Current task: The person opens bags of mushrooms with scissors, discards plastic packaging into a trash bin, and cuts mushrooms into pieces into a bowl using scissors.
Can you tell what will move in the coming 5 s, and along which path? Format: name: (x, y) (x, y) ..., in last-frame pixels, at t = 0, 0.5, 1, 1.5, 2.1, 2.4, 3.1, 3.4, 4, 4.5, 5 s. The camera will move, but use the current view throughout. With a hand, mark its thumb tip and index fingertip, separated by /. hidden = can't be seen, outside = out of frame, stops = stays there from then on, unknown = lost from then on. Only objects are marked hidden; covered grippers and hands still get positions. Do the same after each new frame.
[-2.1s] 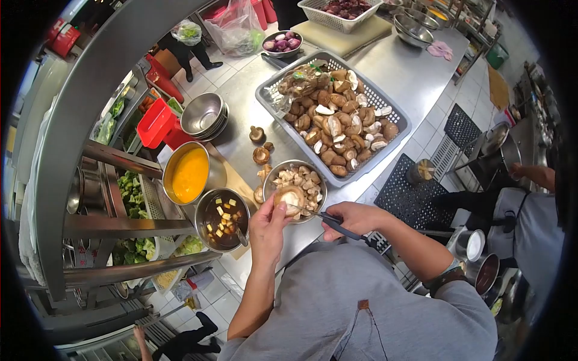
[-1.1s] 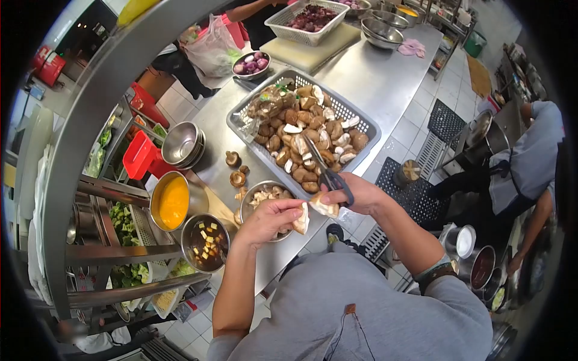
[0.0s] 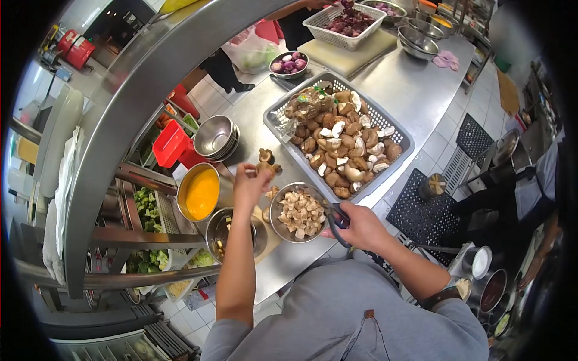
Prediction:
dark-handled scissors: (330, 212) (313, 227) (323, 238) (327, 235) (355, 190) (385, 137) (352, 212) (323, 223) (318, 233) (353, 225) (362, 228)
brown shiitake mushroom: (265, 170) (283, 214) (287, 221) (297, 222) (325, 216) (351, 172) hidden hidden hidden hidden hidden
small mushroom stem piece: (277, 169) (277, 169) (277, 169) (277, 169) (277, 169) (277, 169) (287, 170) (288, 206) (291, 224) hidden hidden
left hand: (268, 172)/(259, 171) (279, 222)/(278, 209) (283, 224)/(281, 214) (289, 224)/(287, 211) (317, 216)/(317, 205) (335, 169)/(338, 163) (279, 174)/(283, 167) (284, 214)/(287, 199) (289, 229)/(289, 216) (300, 194)/(300, 186) (268, 192)/(272, 186)
right hand: (325, 234)/(344, 221) (315, 251)/(334, 228) (318, 250)/(332, 251) (325, 259)/(334, 247) (342, 220)/(347, 212) (372, 153)/(378, 156) (347, 236)/(366, 224) (321, 248)/(341, 230) (317, 249)/(339, 236) (346, 235)/(351, 240) (353, 236)/(361, 240)

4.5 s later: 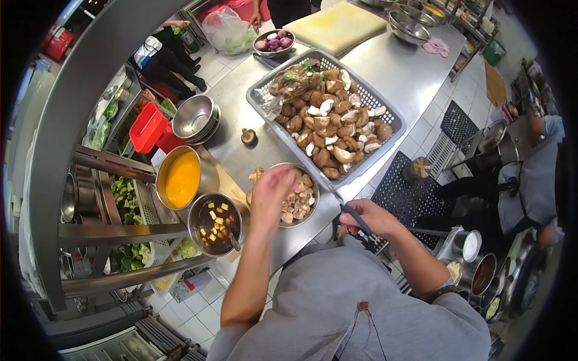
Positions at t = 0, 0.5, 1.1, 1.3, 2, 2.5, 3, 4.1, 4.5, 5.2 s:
dark-handled scissors: (346, 208) (355, 210) (310, 199) (303, 212) (310, 219) (313, 212) (309, 224) (334, 169) (365, 124) (348, 173)
large shiitake mushroom: (256, 175) (253, 171) (278, 187) (275, 201) (280, 208) (255, 196) (270, 200) (320, 199) (329, 152) hidden
left hand: (289, 175)/(288, 166) (252, 175)/(256, 168) (272, 185)/(274, 183) (268, 195)/(269, 193) (271, 196)/(272, 197) (252, 200)/(249, 189) (263, 203)/(260, 193) (310, 201)/(310, 187) (314, 140)/(312, 134) (268, 168)/(261, 165)
right hand: (340, 218)/(344, 223) (347, 219)/(354, 223) (310, 229)/(330, 200) (303, 234)/(324, 212) (305, 226)/(320, 237) (318, 214)/(312, 233) (307, 247)/(315, 237) (324, 188)/(327, 180) (361, 134)/(363, 140) (340, 187)/(346, 188)

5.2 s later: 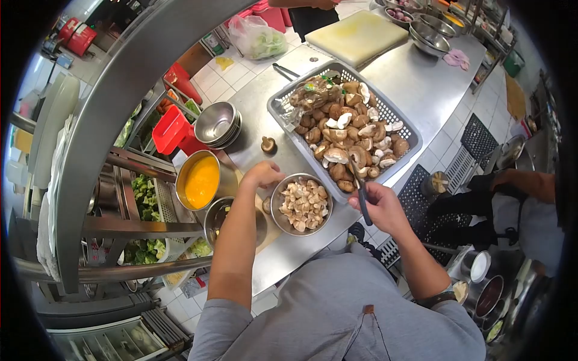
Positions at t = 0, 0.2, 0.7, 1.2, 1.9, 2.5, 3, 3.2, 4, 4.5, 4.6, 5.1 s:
dark-handled scissors: (360, 188) (348, 209) (339, 216) (328, 218) (324, 228) (331, 231) (364, 222) (359, 226) (321, 219) (323, 233) (329, 229) (328, 229)
small shiitake mushroom: hidden (271, 188) (278, 161) (290, 202) (294, 220) (287, 222) hidden hidden hidden hidden hidden hidden
round shiitake mushroom: (267, 205) (267, 205) (267, 205) (267, 205) (267, 205) (267, 205) (267, 205) (266, 205) (292, 207) (292, 214) (283, 210) (295, 212)
left hand: (285, 176)/(279, 173) (283, 183)/(276, 182) (275, 167)/(274, 157) (295, 215)/(288, 195) (300, 232)/(288, 209) (294, 229)/(283, 212) (263, 201)/(266, 185) (270, 208)/(269, 197) (286, 205)/(293, 200) (286, 211)/(290, 207) (278, 210)/(282, 205) (286, 210)/(288, 202)
right hand: (351, 201)/(357, 202) (339, 214)/(346, 214) (331, 228)/(338, 225) (328, 245)/(350, 228) (326, 247)/(347, 235) (334, 236)/(332, 250) (364, 234)/(362, 241) (356, 241)/(355, 242) (324, 244)/(342, 218) (317, 242)/(334, 234) (325, 238)/(331, 248) (323, 255)/(339, 240)

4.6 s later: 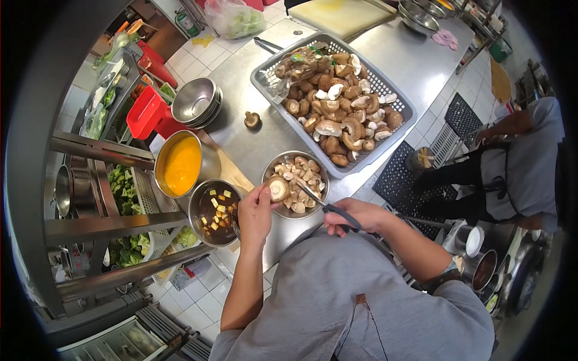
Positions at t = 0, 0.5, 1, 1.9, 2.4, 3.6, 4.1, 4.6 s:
dark-handled scissors: (327, 207) (327, 207) (333, 209) (397, 99) (332, 173) (356, 194) (410, 163) (408, 144)
clear plastic bag of mushrooms: (301, 66) (301, 66) (301, 66) (301, 66) (301, 66) (301, 66) (306, 64) (243, 83)
round shiitake mushroom: (276, 189) (293, 190) (292, 191) hidden hidden hidden hidden hidden
dark shiitake mushroom: (252, 120) (252, 120) (252, 120) (252, 120) (262, 140) (296, 156) hidden hidden
left hand: (269, 189)/(273, 184) (281, 189)/(281, 179) (277, 188)/(279, 179) (249, 112)/(241, 111) (265, 143)/(256, 134) (290, 163)/(284, 151) (295, 85)/(290, 68) (214, 67)/(209, 67)
right hand: (325, 217)/(329, 227) (325, 235)/(339, 218) (330, 227)/(344, 222) (384, 100)/(385, 113) (328, 194)/(349, 180) (358, 206)/(357, 217) (402, 173)/(398, 179) (396, 146)/(396, 151)

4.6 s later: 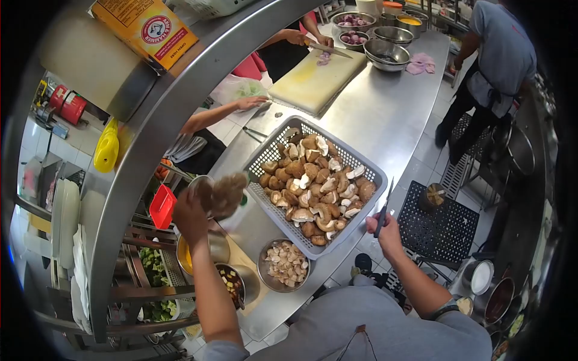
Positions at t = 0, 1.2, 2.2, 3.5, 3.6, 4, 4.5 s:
dark-handled scissors: (383, 211) (417, 187) (406, 206) (340, 279) (332, 271) (319, 259) (313, 266)
gray plastic basket of mushrooms: (314, 185) (339, 179) (332, 182) stops
clear plastic bag of mushrooms: (223, 194) (233, 212) (236, 213) (330, 215) (330, 218) (325, 219) (322, 223)
left hand: (195, 192)/(193, 189) (282, 199)/(272, 191) (239, 225)/(224, 226) (303, 225)/(306, 231) (302, 228)/(304, 236) (299, 230)/(303, 240) (289, 229)/(295, 239)
right hand: (368, 217)/(373, 220) (405, 185)/(403, 184) (395, 199)/(395, 200) (335, 289)/(337, 292) (326, 279)/(328, 285) (312, 263)/(318, 273) (313, 274)/(315, 283)

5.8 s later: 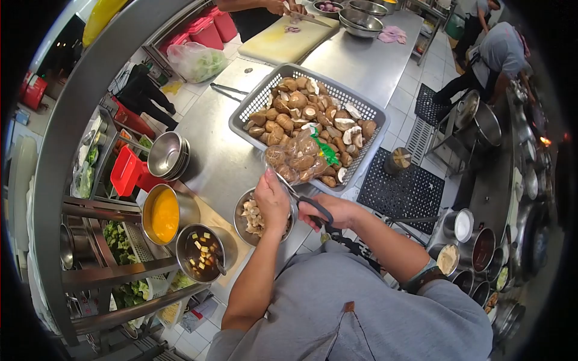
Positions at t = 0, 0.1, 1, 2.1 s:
dark-handled scissors: (299, 199) (297, 195) (312, 222) (318, 207)
left hand: (270, 171)/(278, 180) (269, 171)/(278, 180) (274, 173)/(275, 177) (248, 160)/(254, 172)
right hand: (295, 207)/(306, 219) (294, 203)/(304, 217) (311, 231)/(314, 239) (315, 219)/(327, 228)

